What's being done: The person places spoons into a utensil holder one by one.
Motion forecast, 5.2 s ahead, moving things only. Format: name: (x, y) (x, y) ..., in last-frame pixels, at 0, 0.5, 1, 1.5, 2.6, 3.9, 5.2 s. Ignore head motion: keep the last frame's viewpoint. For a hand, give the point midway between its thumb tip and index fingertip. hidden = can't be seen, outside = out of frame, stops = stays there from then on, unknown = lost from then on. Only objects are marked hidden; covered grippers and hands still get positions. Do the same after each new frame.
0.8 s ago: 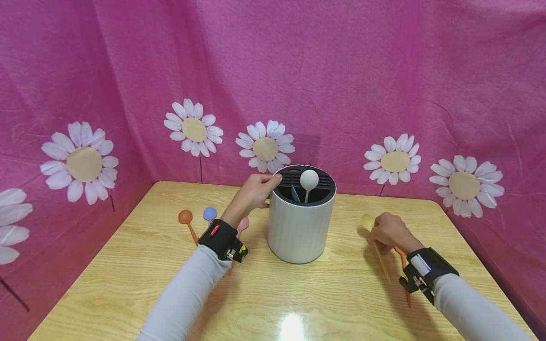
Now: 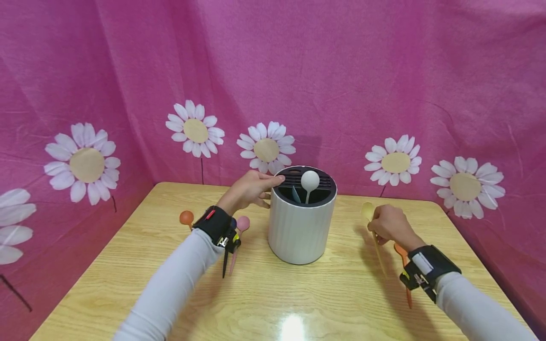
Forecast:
yellow plastic spoon: (375, 237) (377, 206) (369, 169) (360, 139) (322, 158) (309, 179) (306, 184)
right hand: (371, 226) (374, 196) (368, 161) (359, 135) (325, 156) (314, 189) (310, 195)

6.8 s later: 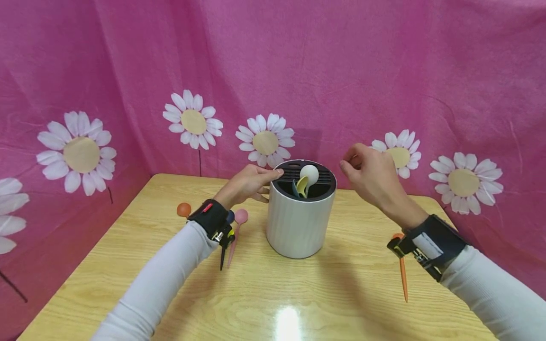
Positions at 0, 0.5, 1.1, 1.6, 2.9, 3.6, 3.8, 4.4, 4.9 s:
orange plastic spoon: (403, 267) (403, 267) (403, 267) (403, 267) (402, 263) (399, 261) (395, 258) (382, 223) (373, 190)
right hand: (343, 164) (375, 180) (393, 214) (400, 245) (400, 252) (395, 247) (392, 246) (378, 221) (373, 183)

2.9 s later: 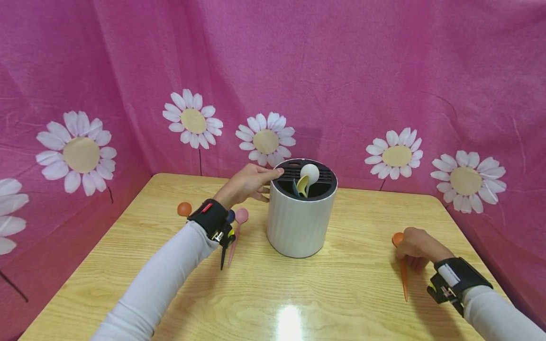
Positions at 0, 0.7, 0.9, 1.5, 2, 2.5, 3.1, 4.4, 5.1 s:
orange plastic spoon: (403, 264) (400, 263) (396, 260) (382, 224) (373, 190) (370, 153) (365, 132) (327, 170) (320, 173)
right hand: (401, 251) (397, 247) (394, 245) (379, 220) (374, 182) (368, 146) (363, 127) (323, 172) (317, 181)

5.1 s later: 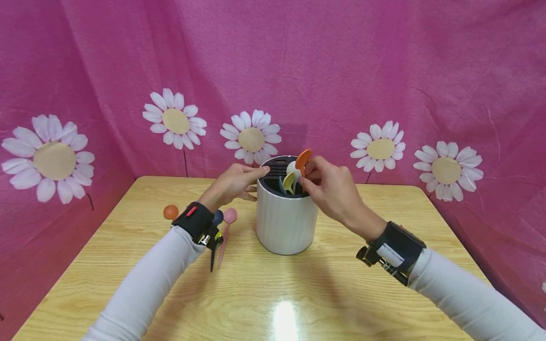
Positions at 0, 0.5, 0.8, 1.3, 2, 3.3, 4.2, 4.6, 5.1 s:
orange plastic spoon: (300, 170) (296, 174) (297, 174) (295, 175) (296, 176) (293, 181) (289, 185) stops
right hand: (304, 177) (302, 180) (302, 182) (302, 184) (302, 183) (301, 183) (304, 179) (322, 160) (317, 165)

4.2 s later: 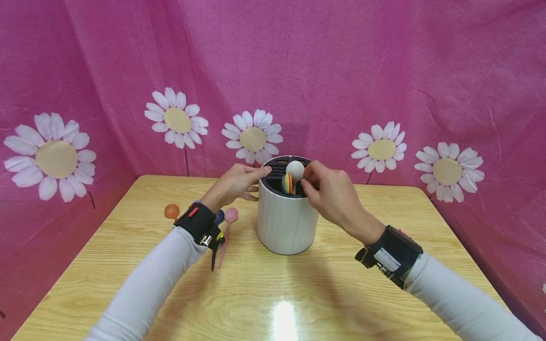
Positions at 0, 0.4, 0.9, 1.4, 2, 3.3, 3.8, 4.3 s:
right hand: (306, 179) (324, 160) (318, 165) (314, 169) (313, 176) stops

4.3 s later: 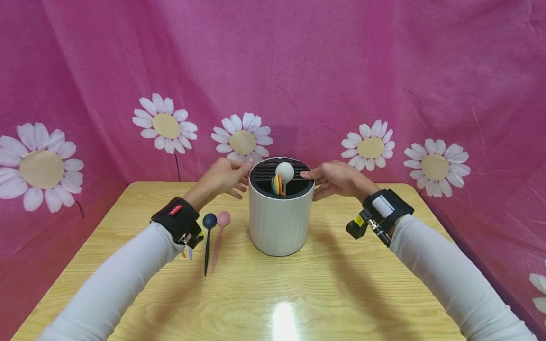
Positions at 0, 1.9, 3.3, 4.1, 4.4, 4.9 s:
orange plastic spoon: (183, 255) (174, 236) (172, 225) (173, 214) (182, 205) (201, 194)
left hand: (256, 169) (178, 223) (177, 223) (183, 209) (191, 202) (212, 188)

